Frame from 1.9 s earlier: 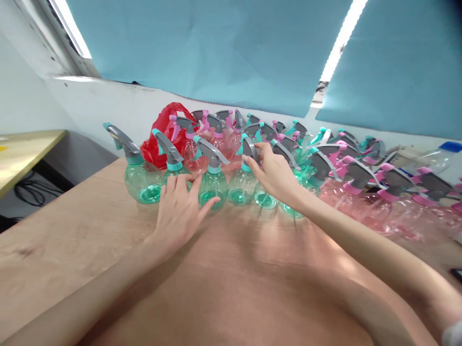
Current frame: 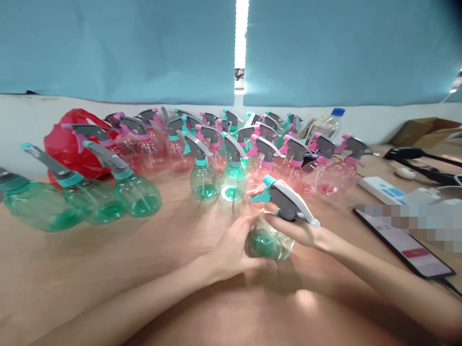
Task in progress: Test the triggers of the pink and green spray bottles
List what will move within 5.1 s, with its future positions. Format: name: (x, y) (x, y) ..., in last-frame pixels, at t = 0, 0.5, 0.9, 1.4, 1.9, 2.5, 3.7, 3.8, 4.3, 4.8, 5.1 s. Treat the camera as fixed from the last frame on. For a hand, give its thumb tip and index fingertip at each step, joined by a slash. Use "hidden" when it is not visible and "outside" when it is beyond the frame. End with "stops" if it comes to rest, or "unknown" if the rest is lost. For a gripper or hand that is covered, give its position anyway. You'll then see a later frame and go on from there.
green spray bottle: (274, 227) (285, 213) (282, 212) (282, 208) (281, 208) (283, 211) (283, 208) (283, 207) (283, 209) stops
left hand: (276, 271)/(268, 212) (250, 259)/(250, 221) (248, 257)/(250, 224) stops
right hand: (265, 216)/(262, 209) (280, 204)/(285, 201) (281, 203)/(283, 199) (276, 200)/(258, 178) (276, 202)/(258, 186) (280, 202)/(277, 199) (276, 201)/(257, 182) (276, 201)/(257, 181) (276, 205)/(260, 185) (277, 205)/(262, 187) (279, 207)/(268, 193)

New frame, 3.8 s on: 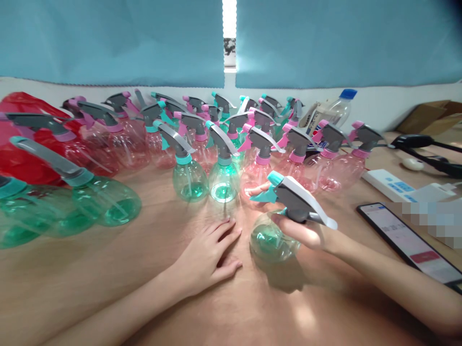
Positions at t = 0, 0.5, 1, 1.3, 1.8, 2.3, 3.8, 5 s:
right hand: (273, 214)/(248, 189) (273, 218)/(253, 194) (274, 217)/(256, 196) (277, 219)/(263, 204) (279, 216)/(292, 221) (275, 218)/(257, 200) (278, 220)/(266, 210) (275, 219)/(254, 199)

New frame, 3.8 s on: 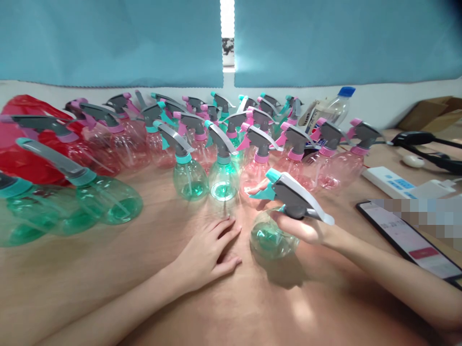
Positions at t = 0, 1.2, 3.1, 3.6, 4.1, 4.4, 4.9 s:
green spray bottle: (280, 225) (278, 226) (280, 225) (279, 228) (279, 228) (277, 231) (200, 243)
left hand: (238, 261)/(242, 230) (239, 261)/(242, 229) (238, 258)/(243, 230) (239, 260)/(243, 230) (239, 260)/(243, 231) (240, 260)/(242, 232) (222, 258)/(212, 220)
right hand: (276, 217)/(263, 207) (272, 216)/(251, 196) (279, 216)/(272, 214) (273, 212)/(288, 217) (270, 216)/(254, 200) (269, 217)/(258, 192) (188, 222)/(188, 201)

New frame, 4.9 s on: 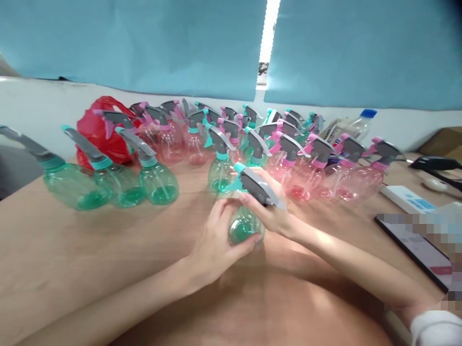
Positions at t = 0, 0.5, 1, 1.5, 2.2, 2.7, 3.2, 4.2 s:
green spray bottle: (247, 213) (193, 191) (188, 177) (189, 174) (190, 173) stops
green spray bottle: (222, 165) (222, 165) (222, 165) (222, 167) (226, 172) (226, 173) (228, 179) (317, 218)
left hand: (257, 233)/(250, 202) (201, 202)/(189, 184) (193, 186)/(182, 172) (195, 183)/(183, 170) (195, 182)/(182, 168) (195, 182)/(184, 165) (196, 201)/(190, 177) (314, 253)/(304, 208)
right hand: (240, 196)/(240, 180) (198, 176)/(206, 161) (223, 175)/(234, 156) (213, 175)/(226, 158) (222, 182)/(229, 163) (222, 185)/(229, 165) (225, 190)/(231, 168) (305, 208)/(295, 180)

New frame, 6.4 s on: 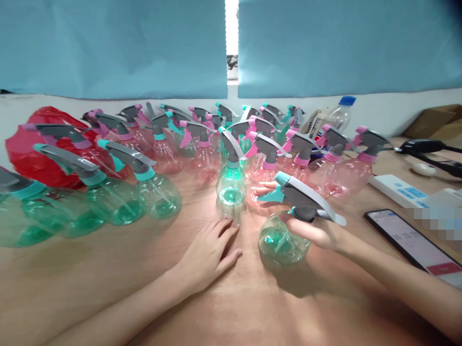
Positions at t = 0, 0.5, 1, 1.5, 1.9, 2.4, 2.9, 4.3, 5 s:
right hand: (281, 217)/(254, 188) (284, 220)/(255, 190) (283, 218)/(255, 196) (284, 222)/(260, 199) (287, 217)/(266, 207) (291, 217)/(292, 224) (285, 217)/(263, 209) (281, 220)/(256, 194) (284, 219)/(279, 224)

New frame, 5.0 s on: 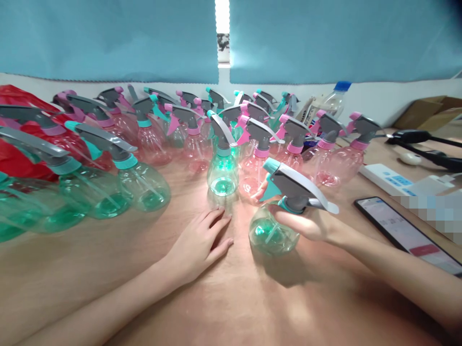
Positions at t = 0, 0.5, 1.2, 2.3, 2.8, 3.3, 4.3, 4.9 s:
right hand: (274, 206)/(268, 211) (271, 211)/(243, 189) (274, 210)/(251, 202) (274, 211)/(253, 199) (275, 210)/(253, 204) (276, 210)/(270, 211) (269, 215)/(243, 192) (270, 216)/(242, 191)

